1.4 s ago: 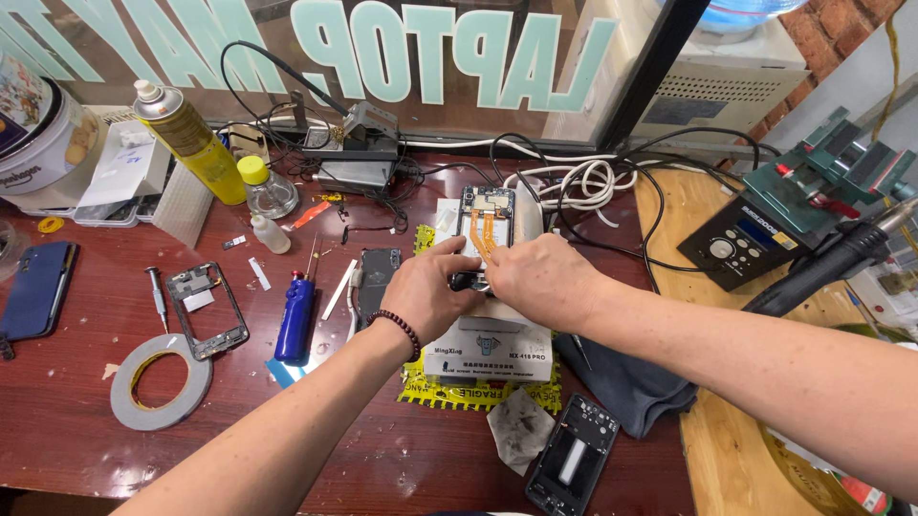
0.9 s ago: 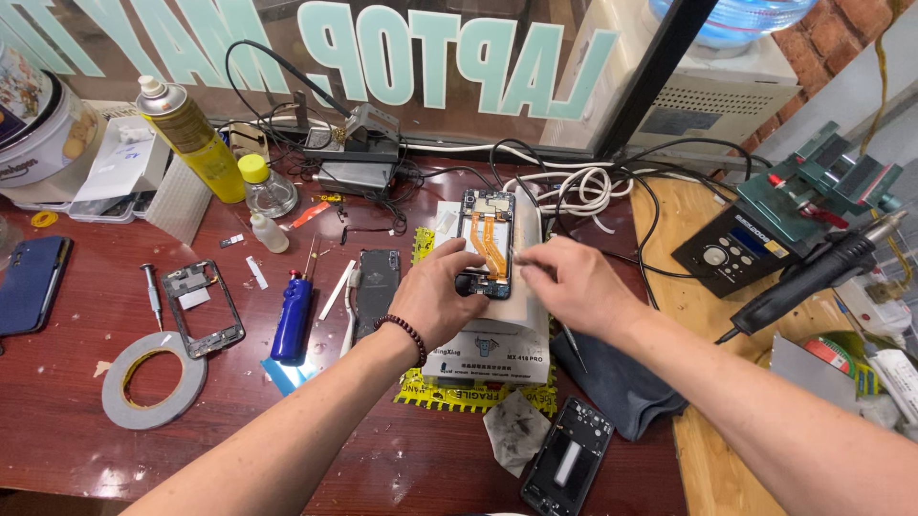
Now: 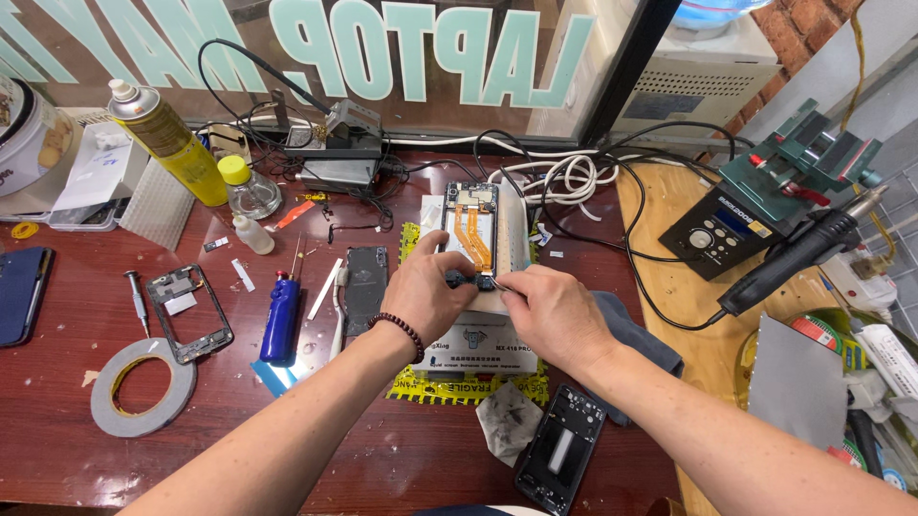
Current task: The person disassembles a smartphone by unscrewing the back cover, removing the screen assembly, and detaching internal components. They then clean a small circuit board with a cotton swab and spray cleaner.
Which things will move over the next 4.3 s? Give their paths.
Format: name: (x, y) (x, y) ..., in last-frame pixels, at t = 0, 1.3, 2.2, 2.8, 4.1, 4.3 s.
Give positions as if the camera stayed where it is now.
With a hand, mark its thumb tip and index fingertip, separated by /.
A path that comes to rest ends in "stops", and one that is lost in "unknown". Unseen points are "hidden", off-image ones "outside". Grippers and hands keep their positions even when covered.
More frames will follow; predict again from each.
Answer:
small blue circuit board: (473, 281) hidden (476, 242) (436, 232) (391, 250) (339, 240)
metal tweezers: (503, 288) (499, 277) (526, 237) (550, 334) (537, 307) hidden
left hand: (471, 293)/(470, 275) (473, 274)/(468, 263) (456, 244)/(472, 239) (416, 235)/(424, 228) (375, 258)/(375, 257) (321, 250)/(321, 246)
right hand: (506, 294)/(499, 282) (487, 280)/(489, 269) (503, 241)/(495, 239) (563, 299)/(562, 302) (516, 206)/(513, 211) (378, 242)/(377, 235)

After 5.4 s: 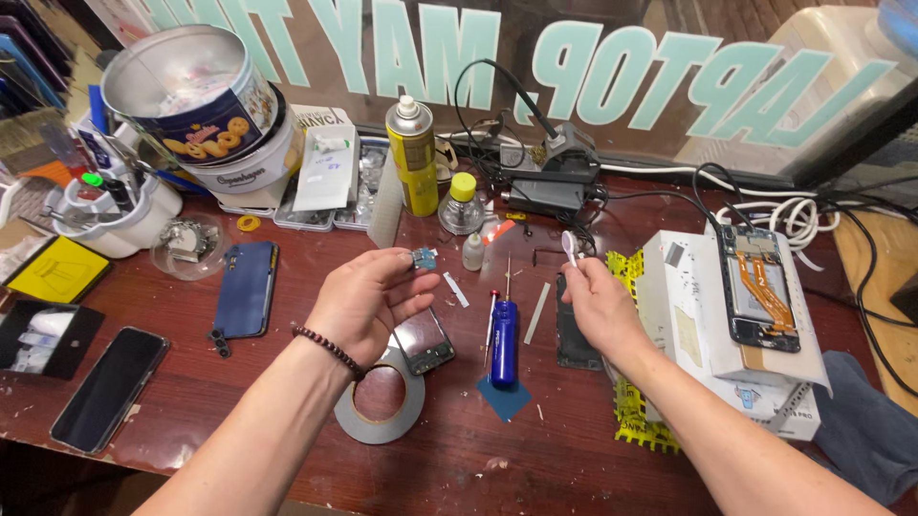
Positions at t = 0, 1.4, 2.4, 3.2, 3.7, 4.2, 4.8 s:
small blue circuit board: (425, 258) (363, 207) (394, 229) (399, 238) (410, 228) (402, 219) (366, 211)
white toothbrush: (572, 255) (415, 107) (391, 222) (410, 222) (413, 211) (485, 151) (406, 110)
left hand: (403, 257)/(407, 252) (362, 223)/(359, 202) (390, 230)/(394, 211) (386, 242)/(395, 225) (388, 236)/(408, 222) (384, 241)/(393, 211) (347, 216)/(364, 200)
right hand: (571, 272)/(568, 273) (450, 123)/(422, 98) (447, 226)/(401, 179) (454, 232)/(414, 188) (454, 217)/(422, 168) (494, 171)/(485, 134) (421, 118)/(413, 102)

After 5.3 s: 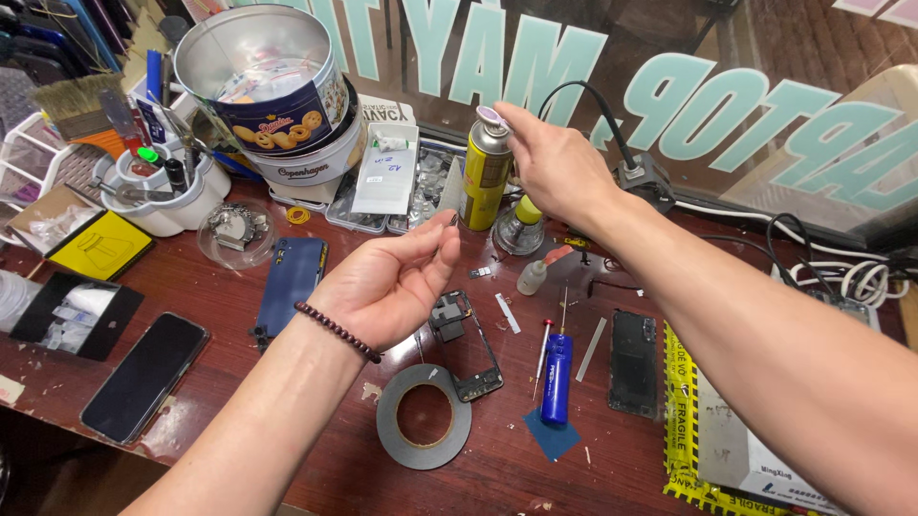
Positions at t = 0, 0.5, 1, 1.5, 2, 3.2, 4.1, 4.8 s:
small blue circuit board: (453, 221) (488, 255) (475, 244) (462, 232) (460, 232) (479, 249) (452, 244) (433, 223)
white toothbrush: (495, 120) (508, 240) (511, 242) (501, 183) (499, 182) (517, 215) (529, 144) (485, 127)
left hand: (433, 230)/(449, 216) (476, 242)/(485, 236) (472, 241)/(478, 237) (446, 236)/(459, 226) (445, 239)/(460, 227) (465, 253)/(477, 232) (431, 245)/(425, 226) (410, 229)/(415, 223)
right hand: (504, 139)/(492, 106) (547, 259)/(514, 201) (549, 256)/(519, 199) (538, 229)/(518, 171) (542, 236)/(519, 175) (558, 254)/(537, 195) (531, 156)/(527, 124) (510, 145)/(501, 128)

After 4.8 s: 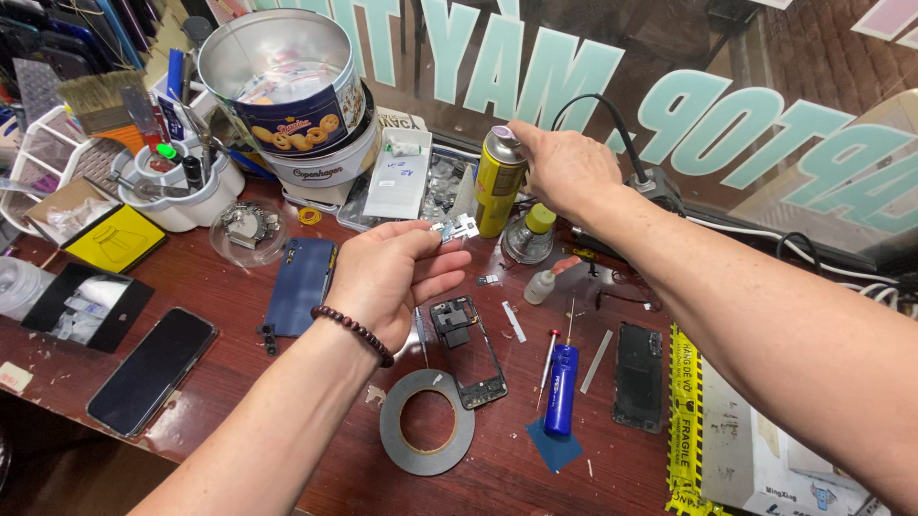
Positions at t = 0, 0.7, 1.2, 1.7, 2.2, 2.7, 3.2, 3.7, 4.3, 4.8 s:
small blue circuit board: (455, 229) (473, 234) (478, 245) (487, 250) (496, 252) (505, 243) (498, 273) (426, 227) (434, 227) (449, 234)
white toothbrush: (506, 136) (486, 218) (494, 230) (500, 228) (509, 222) (584, 270) (536, 212) (504, 136) (502, 138) (434, 213)
left hand: (432, 234)/(436, 228) (450, 238)/(455, 232) (467, 247)/(471, 238) (469, 256)/(470, 248) (476, 257)/(480, 247) (489, 255)/(491, 243) (489, 269)/(496, 254) (429, 232)/(427, 203) (415, 231)/(430, 198) (446, 248)/(441, 219)
right hand: (531, 154)/(521, 138) (524, 235)/(492, 179) (530, 256)/(497, 199) (544, 264)/(500, 205) (547, 260)/(505, 209) (571, 214)/(544, 217) (518, 236)/(508, 221) (525, 154)/(513, 132) (525, 156)/(510, 128) (493, 252)/(447, 201)

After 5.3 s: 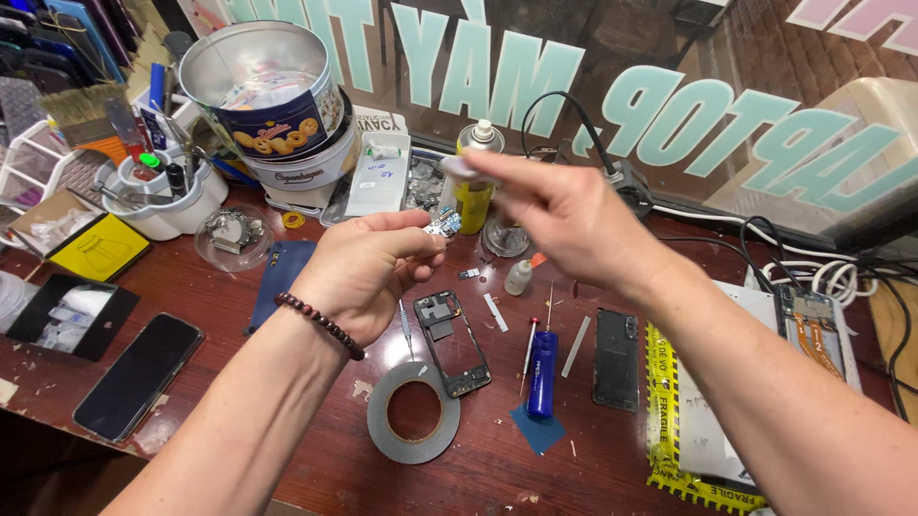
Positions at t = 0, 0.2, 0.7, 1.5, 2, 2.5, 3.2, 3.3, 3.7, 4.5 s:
small blue circuit board: (443, 224) (441, 231) (463, 241) (431, 230) (417, 214) (421, 217) (445, 237) (439, 230) (427, 226) (446, 233)
white toothbrush: (462, 169) (481, 180) (516, 199) (527, 197) (475, 132) (468, 130) (430, 218) (468, 185) (448, 210) (505, 221)
left hand: (433, 242)/(428, 218) (432, 245)/(426, 223) (451, 257)/(441, 236) (421, 235)/(421, 216) (412, 218)/(402, 191) (414, 222)/(409, 194) (435, 227)/(434, 197) (431, 233)/(426, 208) (420, 228)/(415, 204) (423, 240)/(432, 229)
right hand: (486, 206)/(446, 158) (501, 216)/(465, 170) (524, 210)/(500, 169) (519, 162)/(499, 156) (503, 155)/(483, 128) (479, 150)/(466, 113) (470, 236)/(428, 182) (496, 214)/(459, 170) (486, 239)/(454, 180) (510, 242)/(490, 206)

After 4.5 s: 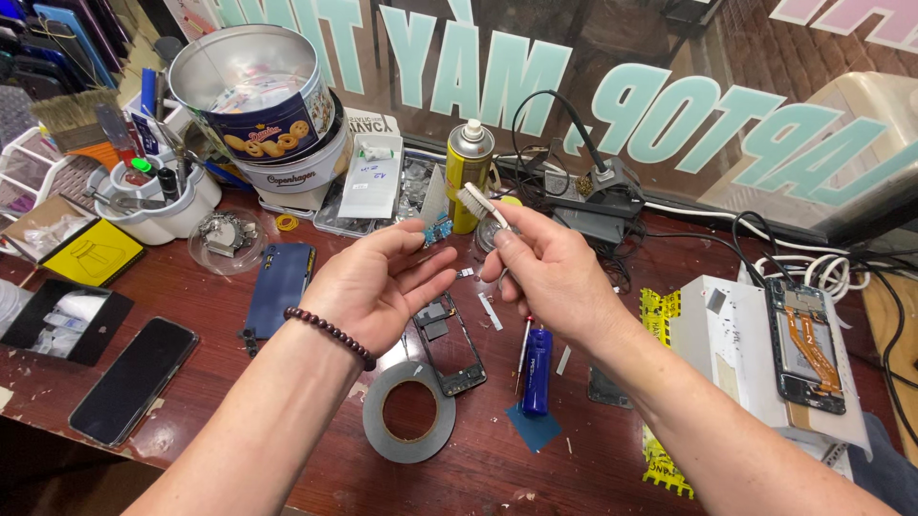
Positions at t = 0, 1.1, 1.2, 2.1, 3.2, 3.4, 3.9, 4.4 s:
small blue circuit board: (438, 231) (447, 241) (441, 243) (437, 250) (425, 254) (413, 261) (345, 276) (208, 256)
white toothbrush: (496, 218) (469, 235) (495, 220) (449, 232) (467, 257) (454, 259) (393, 267) (251, 245)
left hand: (414, 237)/(424, 227) (433, 245)/(443, 227) (427, 254)/(433, 230) (426, 248)/(444, 229) (408, 259)/(429, 238) (398, 267)/(416, 243) (331, 282)/(346, 262) (190, 256)/(216, 240)
right hand: (501, 238)/(481, 204) (492, 261)/(470, 212) (508, 243)/(496, 194) (482, 262)/(454, 209) (470, 278)/(464, 253) (459, 280)/(448, 254) (387, 281)/(375, 275) (227, 254)/(229, 258)

